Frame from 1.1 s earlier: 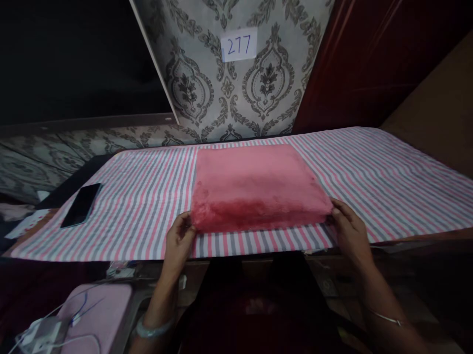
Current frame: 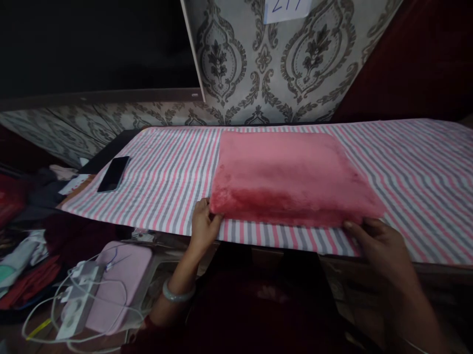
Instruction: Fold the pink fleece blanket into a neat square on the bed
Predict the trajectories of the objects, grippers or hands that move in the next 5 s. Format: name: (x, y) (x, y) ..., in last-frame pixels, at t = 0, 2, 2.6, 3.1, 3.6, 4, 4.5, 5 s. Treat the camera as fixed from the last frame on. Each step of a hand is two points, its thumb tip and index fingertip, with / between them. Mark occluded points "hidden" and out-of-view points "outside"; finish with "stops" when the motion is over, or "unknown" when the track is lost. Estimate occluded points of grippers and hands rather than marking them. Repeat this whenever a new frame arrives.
pink fleece blanket: (288, 177) (282, 176) (276, 175) (281, 175) (280, 176) (278, 175) (282, 175) (286, 178)
left hand: (220, 209)/(220, 210) (228, 194)/(224, 189) (210, 196)/(209, 187) (218, 187)/(218, 184) (224, 201)/(221, 197) (214, 198)/(213, 197) (215, 208)/(214, 204) (212, 199)/(215, 197)
right hand: (344, 222)/(353, 228) (353, 190)/(348, 187) (359, 209)/(361, 195) (365, 199)/(359, 195) (370, 203)/(361, 213) (369, 200)/(364, 207) (368, 216)/(374, 214) (382, 213)/(386, 217)

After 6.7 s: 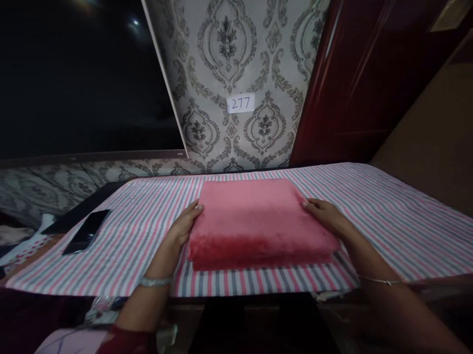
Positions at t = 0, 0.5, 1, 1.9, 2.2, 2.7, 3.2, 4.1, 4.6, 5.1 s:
left hand: (208, 207)/(207, 200) (208, 209)/(208, 203) (219, 190)/(216, 186) (210, 188)/(208, 181) (212, 188)/(212, 179) (207, 191)/(207, 188) (211, 186)/(205, 184) (206, 217)/(200, 202) (212, 228)/(206, 205) (201, 232)/(199, 217)
right hand: (302, 203)/(298, 205) (302, 208)/(299, 210) (287, 185)/(288, 188) (290, 184)/(290, 187) (289, 184)/(289, 188) (292, 185)/(290, 188) (292, 186)/(292, 184) (310, 216)/(309, 207) (315, 227)/(314, 214) (321, 234)/(321, 219)

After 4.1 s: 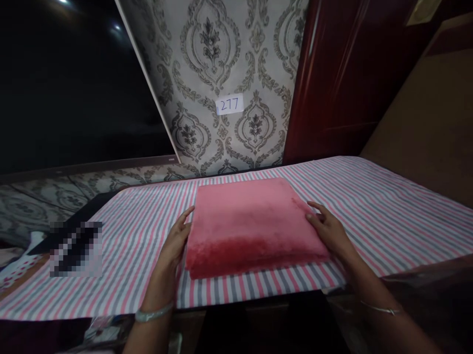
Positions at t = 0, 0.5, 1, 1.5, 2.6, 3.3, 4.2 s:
left hand: (201, 224)/(195, 208) (207, 235)/(201, 211) (197, 241)/(194, 225) (197, 249)/(192, 232) (197, 243)/(192, 226) (241, 204)/(236, 192) (224, 200)/(215, 191)
right hand: (306, 214)/(305, 205) (311, 225)/(310, 212) (318, 232)/(317, 217) (321, 231)/(320, 220) (276, 224)/(273, 209) (250, 194)/(251, 184) (259, 191)/(260, 185)

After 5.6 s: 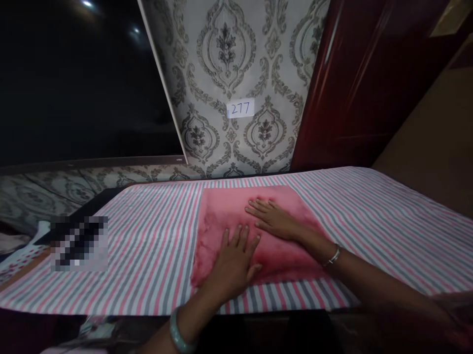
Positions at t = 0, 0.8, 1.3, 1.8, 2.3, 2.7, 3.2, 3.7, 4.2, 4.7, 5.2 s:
left hand: (258, 265)/(259, 236) (256, 265)/(260, 237) (246, 225)/(251, 207) (232, 199)/(232, 193) (227, 196)/(228, 193) (233, 187)/(227, 183) (238, 191)/(234, 194) (227, 191)/(225, 196) (240, 195)/(240, 192) (264, 246)/(265, 225) (260, 242)/(262, 223)
right hand: (253, 222)/(244, 210) (267, 195)/(266, 187) (239, 244)/(229, 227) (242, 250)/(227, 234) (239, 249)/(227, 233) (251, 196)/(242, 195) (267, 190)/(266, 192) (269, 189)/(267, 192) (261, 192)/(255, 186) (247, 200)/(243, 193) (250, 206)/(246, 195)

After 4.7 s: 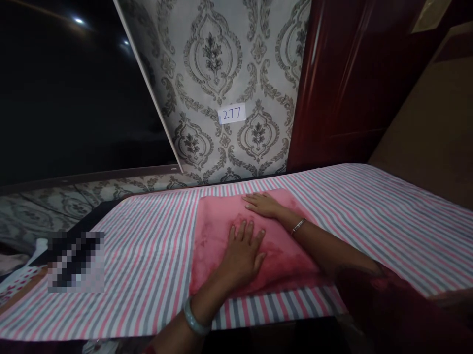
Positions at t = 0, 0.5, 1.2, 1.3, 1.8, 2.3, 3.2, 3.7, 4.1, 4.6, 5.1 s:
pink fleece blanket: (251, 238) (251, 237) (257, 235) (256, 237) (255, 237) (256, 238) (259, 238) (260, 241) (263, 240) (257, 239) (255, 236)
left hand: (265, 253)/(264, 231) (261, 250)/(262, 229) (224, 249)/(228, 232) (215, 268)/(221, 245) (205, 290)/(210, 260) (204, 294)/(209, 264) (190, 289)/(196, 273) (199, 281)/(199, 266) (205, 287)/(216, 271) (196, 275)/(196, 268) (202, 288)/(205, 277)
right hand: (246, 206)/(241, 198) (248, 212)/(244, 201) (265, 236)/(257, 221) (279, 243)/(268, 227) (324, 274)/(313, 244) (325, 277)/(315, 245) (328, 280)/(322, 247) (327, 281)/(321, 247) (326, 280)/(321, 247) (326, 281)/(321, 248) (332, 262)/(331, 245)

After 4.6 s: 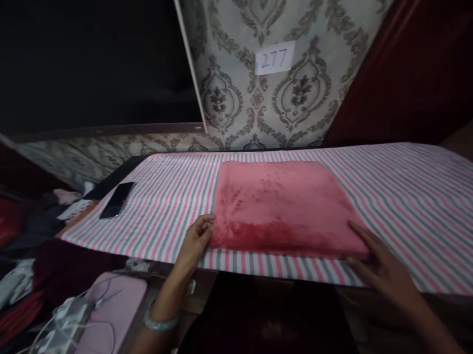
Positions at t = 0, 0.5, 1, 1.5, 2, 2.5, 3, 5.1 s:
pink fleece blanket: (279, 205) (278, 202) (277, 202) (276, 202) (276, 204) (274, 202) (276, 203) (265, 205)
left hand: (216, 226)/(215, 221) (222, 237)/(224, 230) (223, 236)/(225, 230) (215, 230)/(220, 223) (220, 232)/(223, 229) (209, 234)/(212, 224) (217, 231)/(220, 226) (232, 175)/(229, 175)
right hand: (347, 254)/(349, 224) (362, 238)/(362, 224) (362, 237)/(358, 232) (369, 235)/(361, 233) (363, 240)/(358, 234) (365, 241)/(358, 236) (367, 238)/(359, 235) (315, 169)/(317, 170)

